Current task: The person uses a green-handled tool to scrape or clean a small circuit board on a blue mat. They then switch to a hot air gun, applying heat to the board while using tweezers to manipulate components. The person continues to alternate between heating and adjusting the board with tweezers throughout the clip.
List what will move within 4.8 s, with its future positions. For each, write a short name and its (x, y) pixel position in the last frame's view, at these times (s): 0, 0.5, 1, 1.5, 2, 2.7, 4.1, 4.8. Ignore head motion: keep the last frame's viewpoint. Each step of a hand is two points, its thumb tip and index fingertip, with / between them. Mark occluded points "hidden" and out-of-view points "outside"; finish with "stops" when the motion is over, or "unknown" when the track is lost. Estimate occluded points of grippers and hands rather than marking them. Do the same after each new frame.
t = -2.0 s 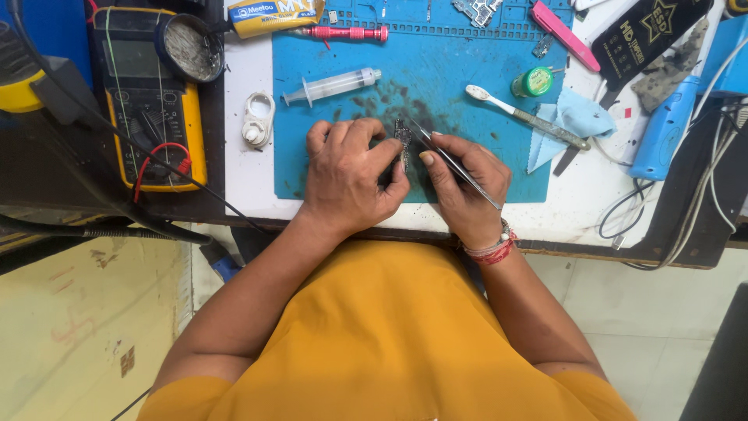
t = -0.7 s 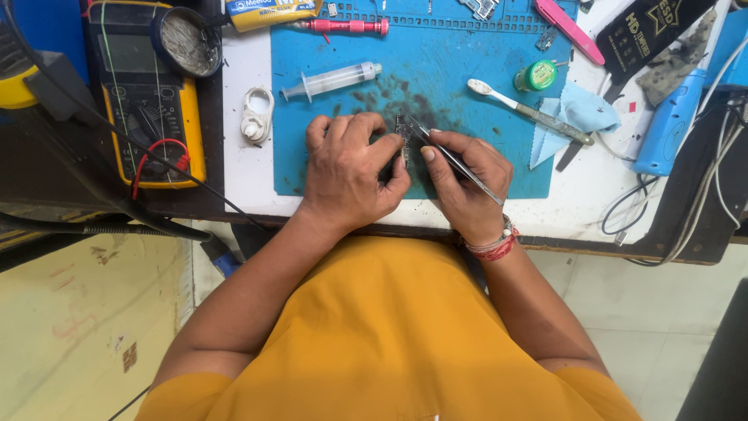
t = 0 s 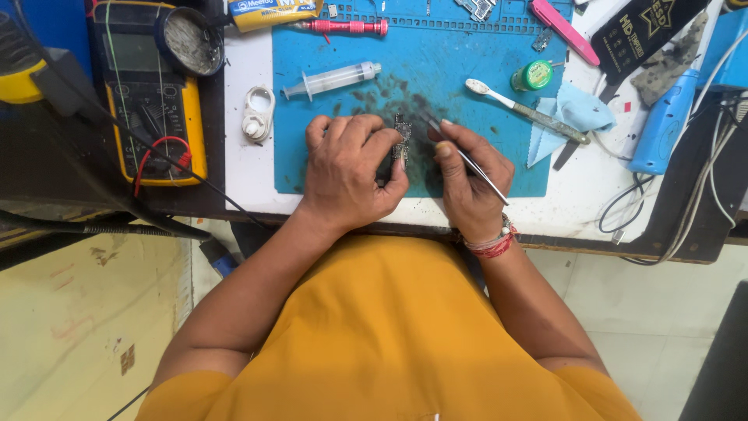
metal tweezers: (467, 160) (434, 151) (433, 156) (432, 155) (439, 153) (459, 150) (458, 161) (455, 163)
small circuit board: (401, 138) (401, 146) (398, 150) (397, 148) (401, 147) (406, 156) stops
black and yellow hot air gun: (20, 85) (20, 85) (20, 85) outside outside (264, 203) (370, 118) (372, 131)
left hand: (399, 163)/(395, 139) (82, 217)/(143, 192) (50, 191)/(114, 171) outside/(57, 162) outside/(1, 272) (319, 180)/(299, 194) (368, 61)/(351, 105) (369, 88)/(355, 123)
right hand: (442, 143)/(445, 124) (380, 173)/(422, 126) (390, 169)/(421, 128) (393, 166)/(420, 129) (401, 156)/(425, 127) (425, 148)/(447, 122) (433, 143)/(440, 131) (429, 147)/(436, 137)

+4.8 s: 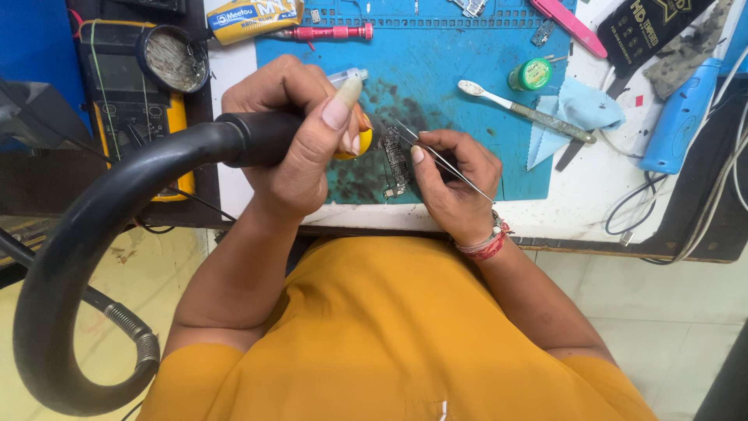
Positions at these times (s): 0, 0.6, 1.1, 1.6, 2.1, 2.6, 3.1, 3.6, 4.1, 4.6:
left hand: (338, 97)/(329, 132) (324, 90)/(314, 132) (327, 90)/(316, 126) (324, 96)/(315, 126) (327, 97)/(317, 129) (330, 95)/(319, 133) (329, 98)/(319, 126) (331, 100)/(322, 129) (340, 92)/(328, 130) (348, 85)/(335, 124)

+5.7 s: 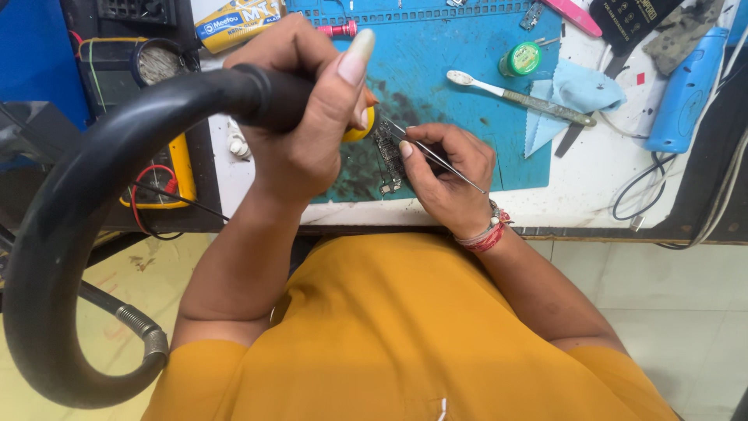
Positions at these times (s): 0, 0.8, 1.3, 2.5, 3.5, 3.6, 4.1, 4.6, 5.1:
black and yellow hot air gun: (355, 122) (366, 117) (362, 118) (359, 121) (331, 131) (307, 147) (141, 221) (149, 223) (159, 223)
left hand: (357, 53)/(340, 95) (380, 46)/(351, 95) (373, 47)/(348, 95) (370, 48)/(342, 100) (287, 82)/(289, 123) (227, 134)/(244, 154) outside/(44, 295) outside/(52, 296) outside/(56, 293)

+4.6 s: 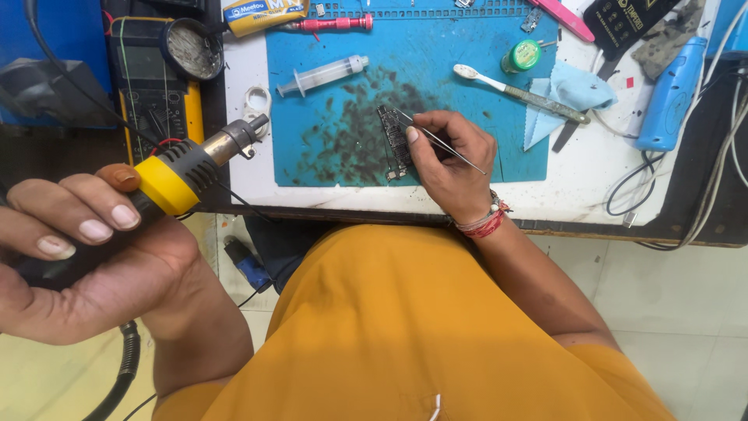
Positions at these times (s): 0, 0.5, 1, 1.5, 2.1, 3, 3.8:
metal tweezers: (441, 141) (438, 142) (439, 142) (440, 140) (440, 142) (441, 143) (416, 115)
black and yellow hot air gun: (166, 186) (175, 186) (186, 183) (185, 184) (186, 184) (191, 185) (202, 190)
left hand: outside/(69, 242) outside/(73, 240) outside/(87, 236) (1, 252)/(86, 236) (1, 254)/(88, 235) (9, 252)/(92, 234) (30, 257)/(106, 243)
right hand: (413, 128)/(421, 120) (410, 130)/(418, 120) (411, 129)/(418, 120) (412, 128)/(420, 119) (412, 128)/(419, 121) (413, 129)/(419, 120) (414, 122)/(395, 103)

